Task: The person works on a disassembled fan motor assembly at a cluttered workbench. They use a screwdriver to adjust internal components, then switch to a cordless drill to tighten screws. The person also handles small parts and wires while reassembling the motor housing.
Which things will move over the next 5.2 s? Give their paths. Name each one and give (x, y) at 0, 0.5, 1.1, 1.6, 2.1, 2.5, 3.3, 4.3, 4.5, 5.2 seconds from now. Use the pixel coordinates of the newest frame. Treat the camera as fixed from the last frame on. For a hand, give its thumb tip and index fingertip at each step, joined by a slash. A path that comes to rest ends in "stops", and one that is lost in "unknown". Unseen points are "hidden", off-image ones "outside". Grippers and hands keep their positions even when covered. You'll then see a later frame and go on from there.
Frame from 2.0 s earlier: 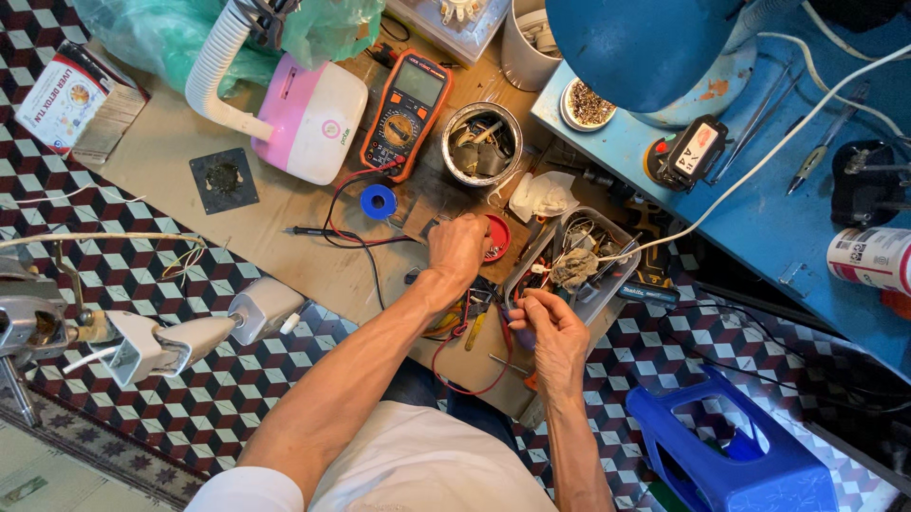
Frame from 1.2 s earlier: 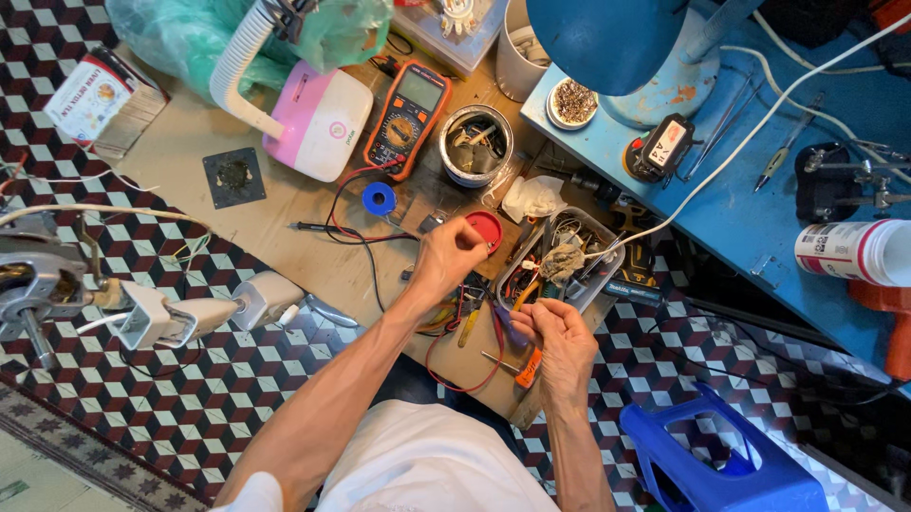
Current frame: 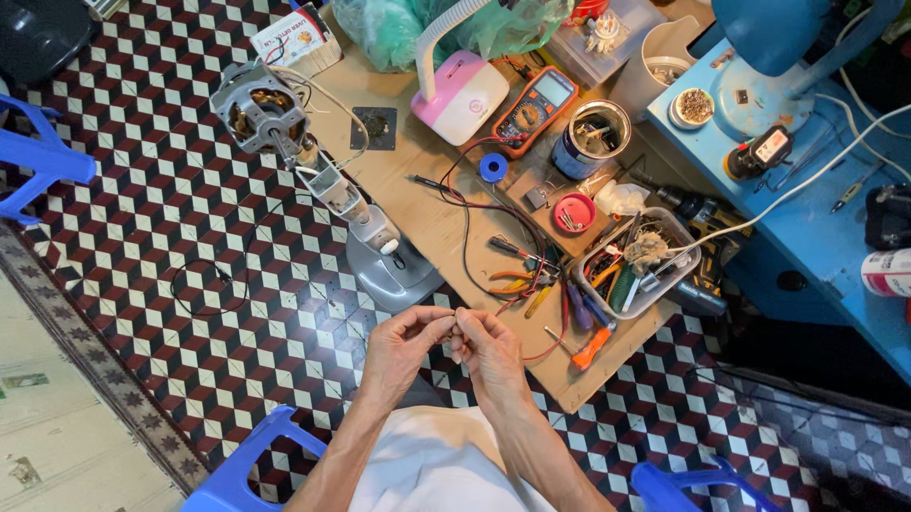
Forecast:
orange-handled screwdriver: (591, 348) (591, 348) (601, 339) (528, 330) (405, 315) (345, 311) (336, 320) (325, 324) (331, 305) (314, 330)
small metal screw: (455, 314) (405, 354) hidden hidden (329, 240) (265, 229) (275, 231) (324, 260) (331, 249) (317, 235)
left hand: (445, 320)/(451, 315) (395, 364)/(401, 350) (352, 305)/(362, 302) (321, 265)/(333, 257) (292, 243)/(314, 231) (237, 236)/(267, 226) (253, 239)/(290, 229) (302, 262)/(327, 260) (310, 250)/(335, 250) (288, 233)/(319, 237)
right hand: (467, 315)/(462, 321) (420, 361)/(407, 355) (588, 325)/(589, 341) (589, 325)/(600, 324) (405, 339)/(416, 296) (340, 331)/(360, 291) (329, 334)/(350, 298) (315, 324)/(341, 268) (322, 313)/(348, 259) (315, 280)/(338, 231)

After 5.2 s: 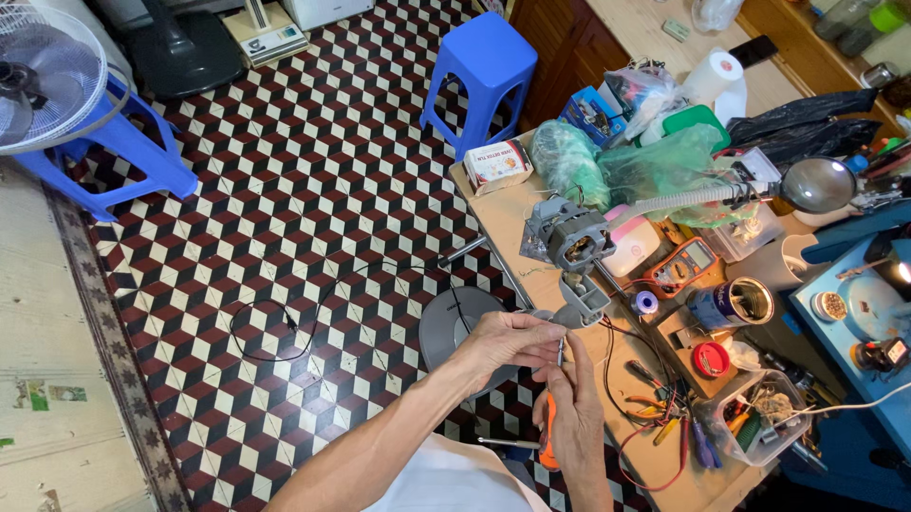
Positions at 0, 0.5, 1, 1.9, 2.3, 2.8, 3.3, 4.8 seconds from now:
fan motor assembly: (568, 235) (568, 235) (568, 235) (574, 245) (604, 257) (625, 302) (592, 290) (563, 297)
orange-handled screwdriver: (549, 415) (552, 417) (576, 435) (615, 428) (621, 433) (650, 427) (595, 391) (545, 456)
small metal screw: (562, 336) (574, 338) (604, 362) (621, 349) (630, 359) (676, 353) (609, 318) (564, 381)
left hand: (553, 331)/(555, 336) (561, 339)/(573, 339) (521, 319)/(531, 325) (574, 253)/(533, 218) (562, 271)/(572, 221) (542, 289)/(605, 274) (554, 301)/(548, 242) (519, 323)/(510, 322)
right hand: (556, 372)/(569, 335) (564, 374)/(579, 338) (592, 397)/(605, 363) (621, 386)/(621, 349) (629, 398)/(628, 362) (668, 392)/(676, 354) (608, 353)/(608, 319) (558, 421)/(562, 382)

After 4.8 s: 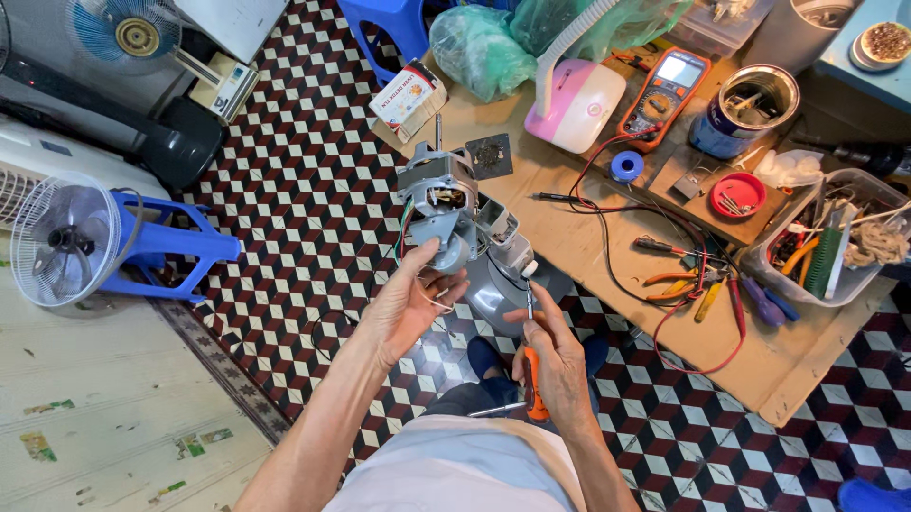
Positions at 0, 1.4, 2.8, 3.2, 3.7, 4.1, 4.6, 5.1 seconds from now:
fan motor assembly: (438, 202) (446, 194) (415, 192) (426, 187) (427, 182) (431, 172) (426, 177) (433, 178)
orange-handled screwdriver: (531, 368) (559, 351) (529, 328) (535, 326) (550, 311) (536, 245) (518, 261) (519, 275)
small metal screw: (530, 283) (545, 267) (465, 247) (477, 221) (494, 186) (509, 155) (480, 175) (492, 190)
left hand: (428, 248)/(440, 248) (453, 223)/(468, 215) (385, 226)/(427, 221) (404, 213)/(437, 205) (412, 202)/(437, 197) (420, 189)/(448, 193) (412, 203)/(434, 197) (423, 201)/(440, 198)
right hand: (533, 327)/(531, 284) (554, 309)/(549, 265) (492, 279)/(469, 248) (505, 277)/(481, 248) (527, 263)/(506, 230) (527, 198)/(512, 158) (495, 214)/(485, 171) (506, 228)/(496, 189)

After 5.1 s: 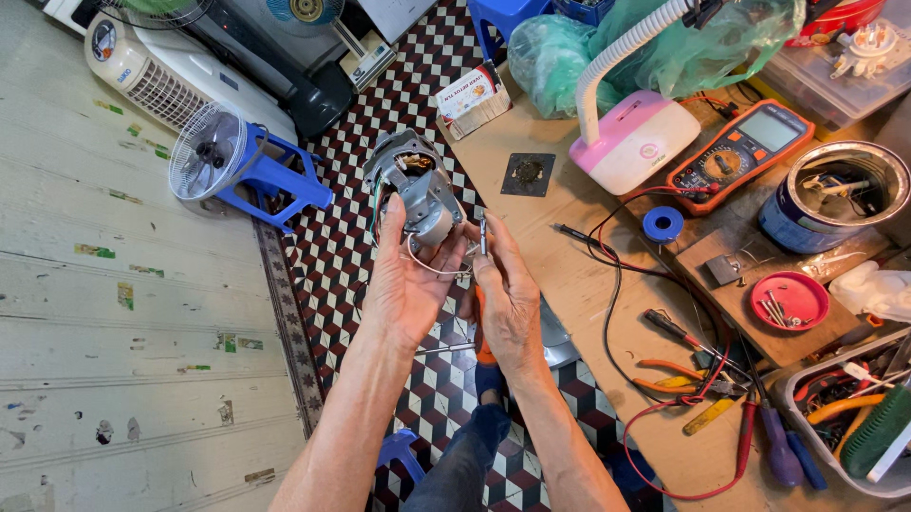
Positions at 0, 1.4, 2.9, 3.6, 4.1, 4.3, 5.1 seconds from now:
fan motor assembly: (414, 185) (406, 190) (397, 197) (397, 198) (398, 197) (401, 198) (412, 209)
orange-handled screwdriver: (481, 313) hidden hidden (545, 267) (544, 281) (563, 287) (640, 282)
small metal screw: (483, 215) (447, 237) (439, 247) (442, 240) (443, 241) hidden hidden
left hand: (392, 205)/(432, 208) (391, 211)/(425, 218) (377, 219)/(409, 222) (376, 220)/(413, 223) (381, 220)/(411, 219) (382, 221)/(410, 220) (404, 235)/(432, 219)
right hand: (482, 260)/(490, 215) (458, 274)/(455, 235) (451, 268)/(460, 257) (454, 258)/(461, 249) (460, 266)/(460, 251) (479, 273)/(473, 250) (521, 275)/(529, 255)

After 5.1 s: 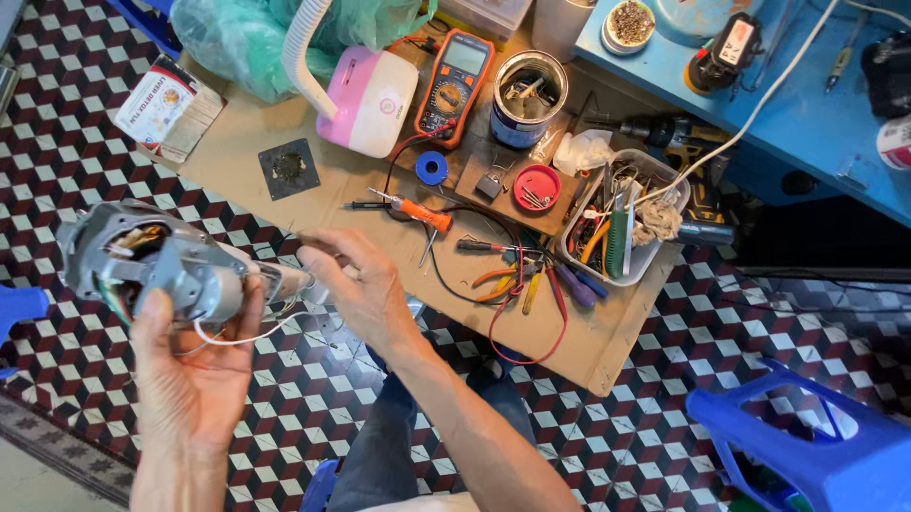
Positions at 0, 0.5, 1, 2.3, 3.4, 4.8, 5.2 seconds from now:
fan motor assembly: (149, 263) (185, 246) (185, 251) (131, 279) (141, 279) (148, 281) (149, 280)
left hand: (158, 296)/(184, 260) (201, 277)/(231, 251) (191, 285)/(221, 263) (113, 318)/(173, 303) (119, 322)/(175, 304) (128, 316)/(188, 303) (132, 314)/(187, 299)
right hand: (314, 263)/(311, 242) (297, 265)/(292, 251) (288, 273)/(280, 262) (234, 295)/(223, 293) (248, 293)/(234, 291) (255, 293)/(242, 299) (252, 288)/(241, 297)

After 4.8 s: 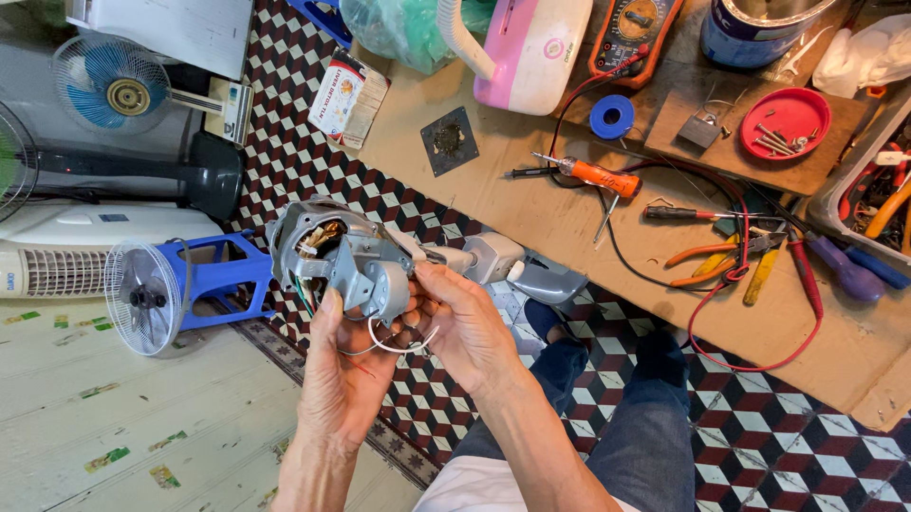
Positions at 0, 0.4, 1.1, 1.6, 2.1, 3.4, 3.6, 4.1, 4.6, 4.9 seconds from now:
fan motor assembly: (339, 259) (339, 258) (342, 255) (348, 249) (356, 240) (343, 255) (334, 256) (349, 251) (333, 234) (356, 210)
black and yellow cordless drill: outside outside outside outside outside outside outside outside outside (868, 282)
left hand: (326, 293)/(373, 278) (328, 292)/(371, 275) (334, 291)/(367, 270) (343, 273)/(403, 267) (360, 269)/(404, 248) (326, 275)/(373, 253) (317, 288)/(367, 266) (320, 280)/(375, 257) (331, 270)/(386, 241) (355, 247)/(416, 223)
right hand: (429, 268)/(418, 275) (427, 263)/(417, 273) (427, 252)/(424, 276) (445, 278)/(423, 259) (442, 296)/(429, 252) outside outside outside outside (852, 291)/(730, 278)

